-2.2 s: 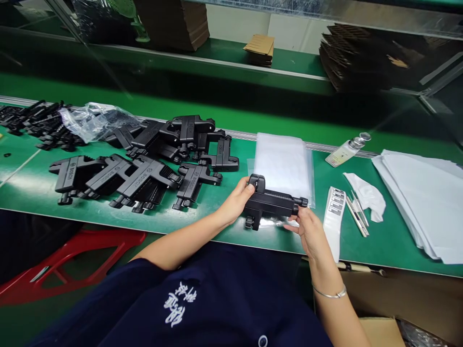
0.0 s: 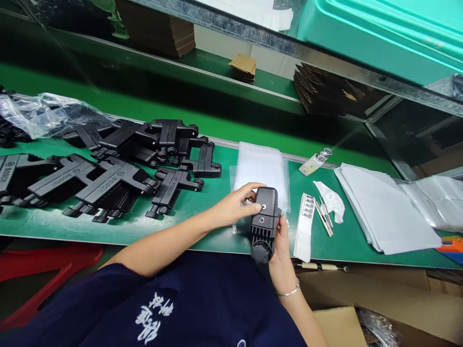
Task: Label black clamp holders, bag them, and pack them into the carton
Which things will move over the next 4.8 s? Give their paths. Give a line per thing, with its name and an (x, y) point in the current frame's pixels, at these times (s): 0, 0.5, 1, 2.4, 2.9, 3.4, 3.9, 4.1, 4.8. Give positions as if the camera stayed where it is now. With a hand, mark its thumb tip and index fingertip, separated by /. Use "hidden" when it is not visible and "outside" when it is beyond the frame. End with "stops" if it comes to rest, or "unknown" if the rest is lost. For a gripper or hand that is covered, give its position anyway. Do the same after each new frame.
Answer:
black clamp holder: (265, 222) (273, 224) (259, 218) (248, 200) (252, 200) (252, 200) (252, 200) (252, 200) (250, 211)
white label backing strip: (305, 227) (305, 227) (305, 227) (304, 228) (308, 234) (297, 246) (311, 207) (309, 203) (304, 206)
small printed label sticker: hidden hidden hidden hidden hidden (314, 221) (312, 212) (311, 209) (254, 210)
left hand: (264, 206)/(266, 186) (246, 237)/(255, 189) (242, 201)/(249, 209) (247, 185)/(242, 177) (316, 222)/(316, 211) (317, 222)/(313, 219) (291, 210)/(302, 201) (260, 184)/(265, 177) (243, 204)/(251, 194)
right hand: (279, 213)/(264, 208) (287, 239)/(295, 213) (284, 221)/(276, 220) (307, 213)/(316, 204) (320, 219)/(317, 213) (318, 228)/(316, 224) (319, 224)/(322, 212) (312, 220)/(310, 212) (260, 206)/(260, 213)

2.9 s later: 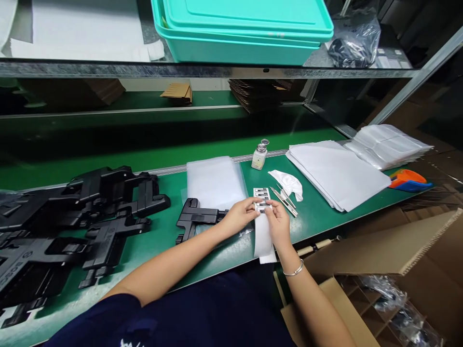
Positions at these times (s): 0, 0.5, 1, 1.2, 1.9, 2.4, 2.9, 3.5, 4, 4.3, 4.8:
black clamp holder: (199, 217) (199, 217) (199, 217) (199, 217) (200, 229) stops
white label backing strip: (263, 226) (258, 242) (263, 198) (262, 195) (264, 199) stops
small printed label sticker: hidden (267, 211) (264, 203) (263, 200) (205, 226) stops
left hand: (261, 213)/(263, 201) (267, 211)/(266, 210) (244, 210)/(253, 196) (204, 197)/(210, 188) (194, 224)/(202, 211) (193, 225)/(202, 212) (194, 225)/(202, 212) (193, 225)/(202, 212) (194, 225)/(202, 212) (194, 224)/(202, 211) (194, 238)/(205, 232)
right hand: (266, 207)/(266, 202) (272, 216)/(270, 213) (272, 212)/(274, 199) (265, 211)/(265, 203) (210, 219)/(213, 226) (210, 219)/(212, 226) (209, 219)/(212, 226) (209, 219)/(212, 226) (209, 219)/(211, 226) (209, 219)/(211, 226) (213, 221)/(213, 219)

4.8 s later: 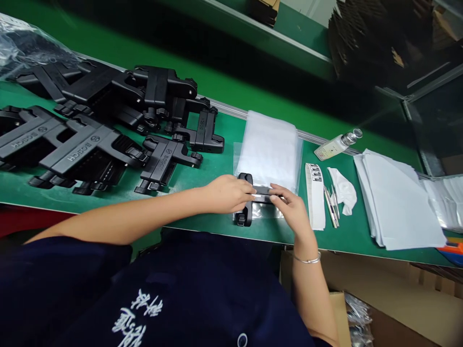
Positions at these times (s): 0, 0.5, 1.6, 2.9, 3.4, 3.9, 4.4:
black clamp holder: (255, 196) (262, 200) (390, 272) (294, 233) (300, 210) (293, 224) (292, 230)
clear plastic bag: (263, 207) (263, 207) (258, 209) (274, 210) (284, 198) (273, 217) (271, 206)
small printed label sticker: (258, 198) hidden hidden (293, 229) hidden hidden hidden
left hand: (245, 203)/(254, 201) (255, 205)/(256, 204) (269, 244)/(283, 230) (273, 219)/(265, 222) (287, 214)/(281, 217) (293, 249)/(298, 248) (271, 209)/(273, 182)
right hand: (269, 197)/(266, 193) (270, 204)/(267, 187) (361, 257)/(348, 237) (296, 241)/(298, 226) (294, 221)/(300, 212) (279, 218)/(283, 199) (370, 231)/(348, 221)

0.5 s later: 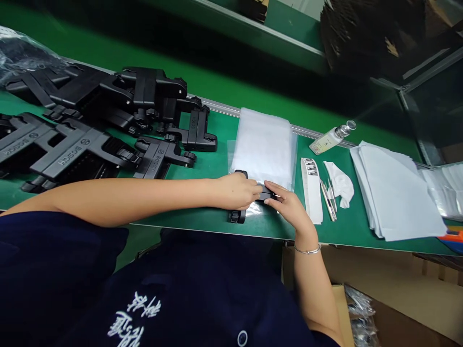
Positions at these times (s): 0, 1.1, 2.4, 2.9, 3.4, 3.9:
black clamp holder: (255, 195) (333, 233) (282, 219) (286, 198) (267, 204) (262, 207)
clear plastic bag: (259, 205) (259, 208) (272, 208) (283, 195) (273, 216) (271, 205)
left hand: (250, 201)/(251, 200) (266, 240)/(280, 225) (267, 214)/(260, 217) (281, 208)/(276, 211) (286, 242)/(293, 241) (263, 203)/(267, 177)
right hand: (265, 199)/(262, 182) (355, 247)/(343, 228) (292, 235)/(294, 220) (290, 215)/(296, 206) (274, 213)/(277, 194) (362, 220)/(341, 211)

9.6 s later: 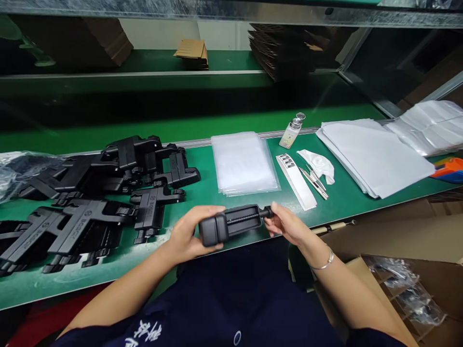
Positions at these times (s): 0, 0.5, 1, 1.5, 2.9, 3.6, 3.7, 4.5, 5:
black clamp holder: (233, 223) (236, 207) (240, 203) (239, 199) (228, 199) (212, 185) (213, 186) (249, 208) (252, 219)
left hand: (219, 242)/(215, 214) (212, 200)/(218, 189) (213, 194)/(221, 186) (215, 195)/(219, 185) (194, 184)/(208, 183) (182, 176)/(204, 179) (184, 176)/(206, 179) (231, 213)/(234, 175) (234, 193)/(240, 186)
right hand: (270, 205)/(269, 223) (260, 205)/(259, 205) (264, 199)/(263, 211) (263, 200)/(260, 201) (254, 204)/(253, 197) (227, 236)/(213, 223) (227, 235)/(212, 223) (266, 192)/(254, 194) (261, 200)/(246, 205)

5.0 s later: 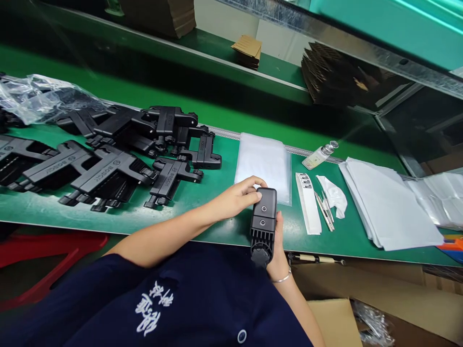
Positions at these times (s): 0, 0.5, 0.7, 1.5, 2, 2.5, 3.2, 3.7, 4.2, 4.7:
black clamp holder: (263, 224) (269, 222) (262, 216) (238, 215) (246, 211) (242, 197) (243, 196) (243, 196) (243, 200) (243, 206)
white label backing strip: (308, 203) (308, 203) (308, 203) (308, 203) (308, 203) (306, 204) (287, 233) (289, 237) (308, 214) (308, 214)
small printed label sticker: hidden hidden hidden hidden hidden hidden (310, 208) (318, 194) (290, 188) (247, 207)
left hand: (262, 194)/(267, 190) (240, 231)/(255, 196) (240, 213)/(249, 195) (249, 188)/(258, 194) (253, 187)/(256, 192) (243, 181)/(239, 170) (311, 211)/(310, 206) (292, 226)/(310, 222) (231, 187)/(239, 180) (236, 197)/(244, 190)
right hand: (276, 209)/(259, 209) (291, 238)/(292, 208) (292, 226)/(280, 206) (245, 230)/(253, 216) (281, 225)/(283, 203) (314, 192)/(314, 189) (317, 214)/(313, 211) (313, 208)/(316, 197) (296, 189)/(293, 191) (253, 201)/(253, 207)

